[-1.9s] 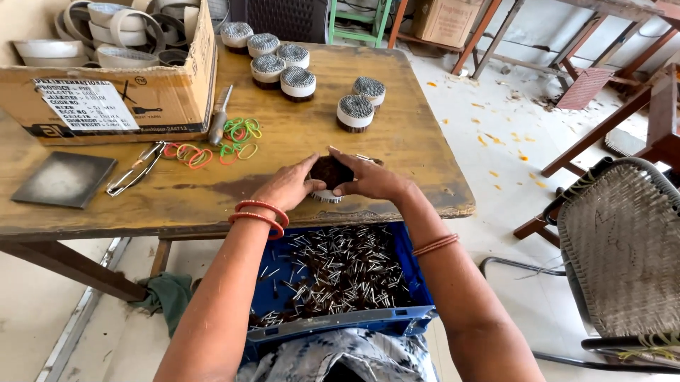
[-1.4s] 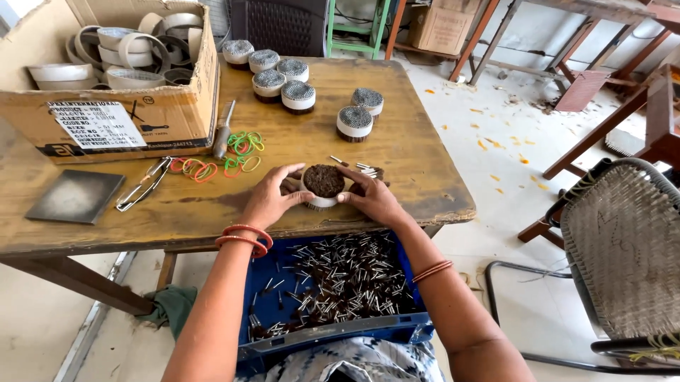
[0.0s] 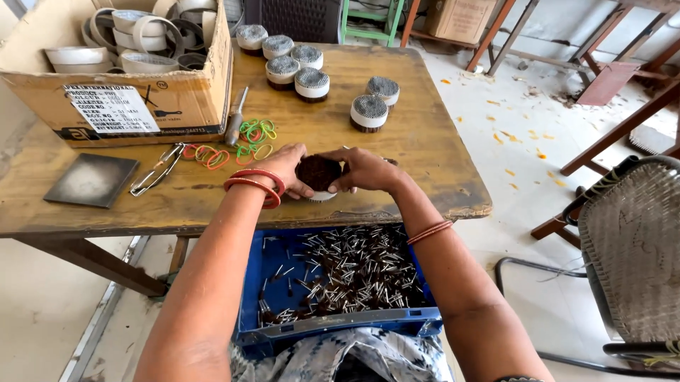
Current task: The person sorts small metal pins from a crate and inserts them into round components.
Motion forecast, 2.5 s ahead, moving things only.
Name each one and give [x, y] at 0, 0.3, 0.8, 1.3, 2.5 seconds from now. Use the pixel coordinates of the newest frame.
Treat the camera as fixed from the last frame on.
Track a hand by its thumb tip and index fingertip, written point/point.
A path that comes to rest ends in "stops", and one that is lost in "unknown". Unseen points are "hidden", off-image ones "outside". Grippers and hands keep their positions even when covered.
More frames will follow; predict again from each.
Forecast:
white ring packed with bristle pins: [319, 176] [320, 167] [323, 172] [318, 173] [338, 162]
left hand: [310, 196]/[307, 163] [303, 192]/[306, 146] [313, 189]/[310, 149] [307, 201]/[302, 155] [337, 181]/[324, 146]
right hand: [332, 190]/[318, 156] [332, 194]/[315, 144] [333, 191]/[332, 151] [329, 199]/[317, 150] [346, 169]/[343, 154]

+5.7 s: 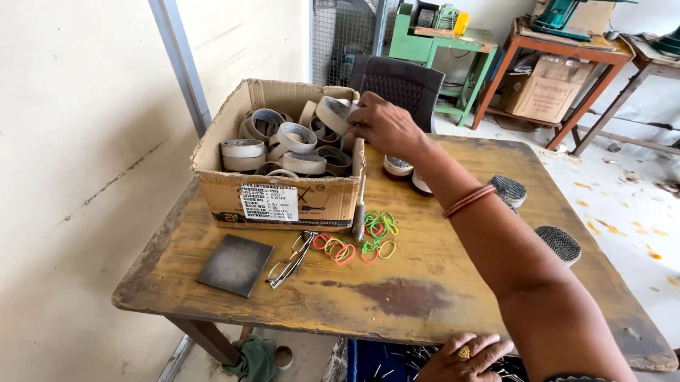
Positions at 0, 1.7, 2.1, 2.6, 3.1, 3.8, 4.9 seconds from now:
empty white cardboard ring: [334, 115] [323, 104] [457, 294] [484, 313] stops
empty white cardboard ring: hidden [345, 109] [494, 266] [483, 254] stops
left hand: outside/[488, 375] outside/[487, 378] outside outside [432, 365]/[409, 326] outside [486, 380]/outside
right hand: [348, 136]/[350, 122] [338, 131]/[339, 119] [489, 289]/[457, 282] [483, 286]/[469, 264] [461, 372]/[461, 337] outside outside

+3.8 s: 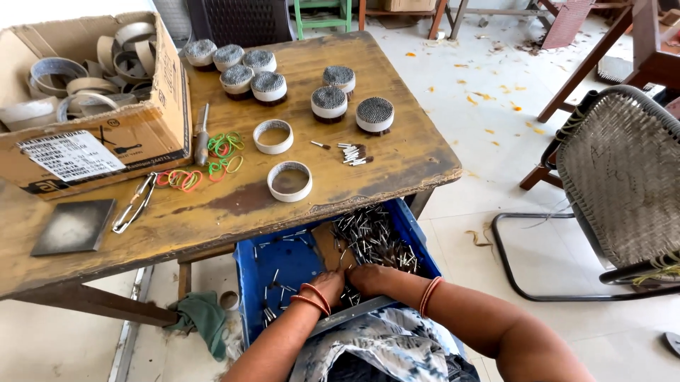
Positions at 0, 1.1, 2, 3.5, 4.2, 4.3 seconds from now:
handful of metal bristle pins: hidden [336, 242] [351, 245] [338, 252] [337, 251] [336, 257]
left hand: [338, 302]/[340, 274] [346, 247]/[342, 253] [362, 256]/[357, 242] [342, 243]/[344, 243] [345, 249]/[346, 243] [336, 238]/[345, 240]
right hand: [360, 298]/[352, 281] [360, 330]/[361, 310] [364, 235]/[361, 227] [351, 246]/[344, 238] [355, 244]/[346, 237] [348, 256]/[340, 247]

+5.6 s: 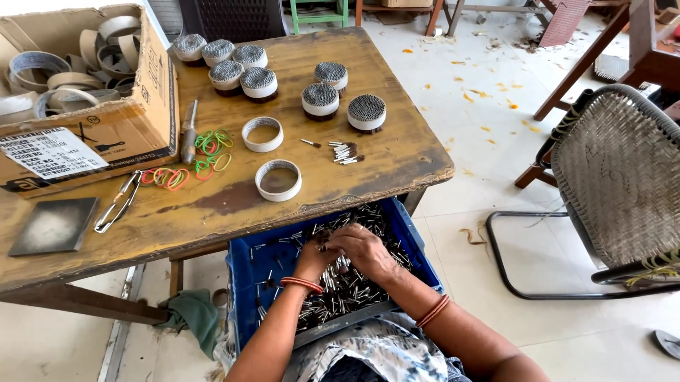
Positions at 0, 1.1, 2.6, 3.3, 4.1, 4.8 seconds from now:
left hand: [344, 251]/[340, 238] [329, 235]/[332, 233] [335, 240]/[335, 234] [346, 257]/[344, 236] [329, 235]/[332, 230] [338, 248]/[332, 233]
right hand: [344, 249]/[331, 242] [343, 251]/[334, 240] [343, 248]/[336, 238] [324, 281]/[312, 236] [334, 256]/[330, 238] [332, 247]/[325, 233]

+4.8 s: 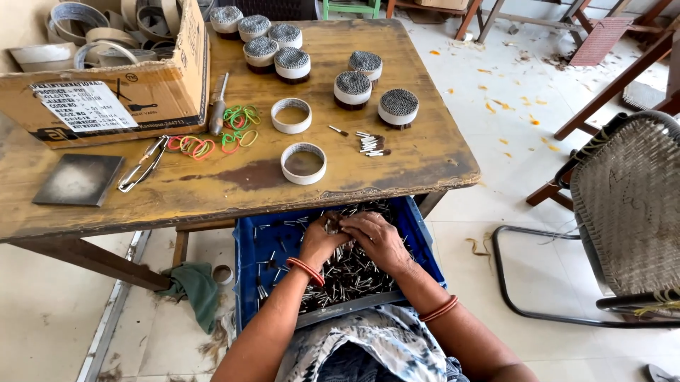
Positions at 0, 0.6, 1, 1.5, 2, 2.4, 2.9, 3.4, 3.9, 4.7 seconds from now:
handful of metal bristle pins: [335, 227] [341, 231] [343, 233] [337, 230] [339, 231] [334, 223] [338, 225] [340, 232] [339, 227] [342, 240]
left hand: [352, 237]/[347, 221] [348, 218]/[351, 213] [358, 237]/[360, 223] [351, 236]/[348, 225] [353, 241]/[350, 232] [348, 219]/[347, 216] [349, 234]/[347, 224] [351, 228]/[353, 219] [341, 232]/[345, 221] [358, 245]/[361, 234]
right hand: [350, 234]/[345, 219] [360, 230]/[358, 219] [345, 246]/[345, 208] [341, 250]/[336, 228] [351, 240]/[341, 230] [351, 238]/[348, 225] [351, 243]/[341, 230] [342, 248]/[345, 217] [344, 239]/[337, 224] [343, 257]/[337, 216]

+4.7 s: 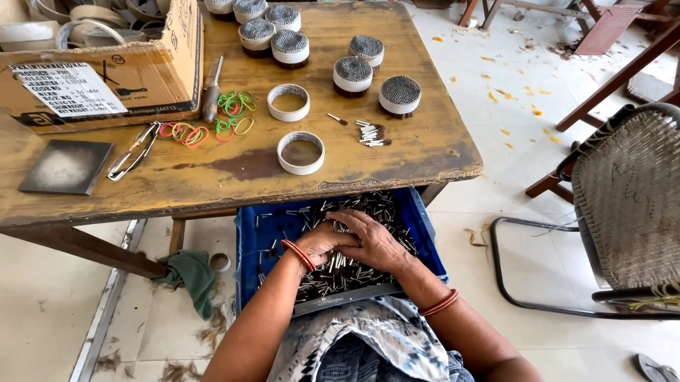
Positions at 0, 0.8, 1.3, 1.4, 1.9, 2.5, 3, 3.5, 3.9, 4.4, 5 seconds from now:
handful of metal bristle pins: [339, 236] [335, 223] [331, 216] [332, 214] [341, 215] [339, 220] [339, 227] [342, 224] [355, 229] [354, 232] [339, 216]
left hand: [356, 240]/[359, 228] [342, 213]/[344, 210] [346, 223]/[344, 211] [345, 221]/[343, 210] [352, 224]/[349, 209] [345, 217]/[345, 209] [354, 236]/[359, 222] [355, 235]/[354, 215] [368, 240]/[359, 200] [363, 242]/[360, 201] [353, 223]/[348, 209]
right hand: [339, 253]/[334, 211] [339, 249]/[339, 228] [348, 236]/[337, 220] [350, 233]/[340, 221] [361, 216]/[359, 206] [343, 241]/[348, 216] [341, 255]/[336, 207] [340, 250]/[342, 210] [361, 213]/[358, 209] [360, 215]/[356, 213] [354, 223]/[352, 206]

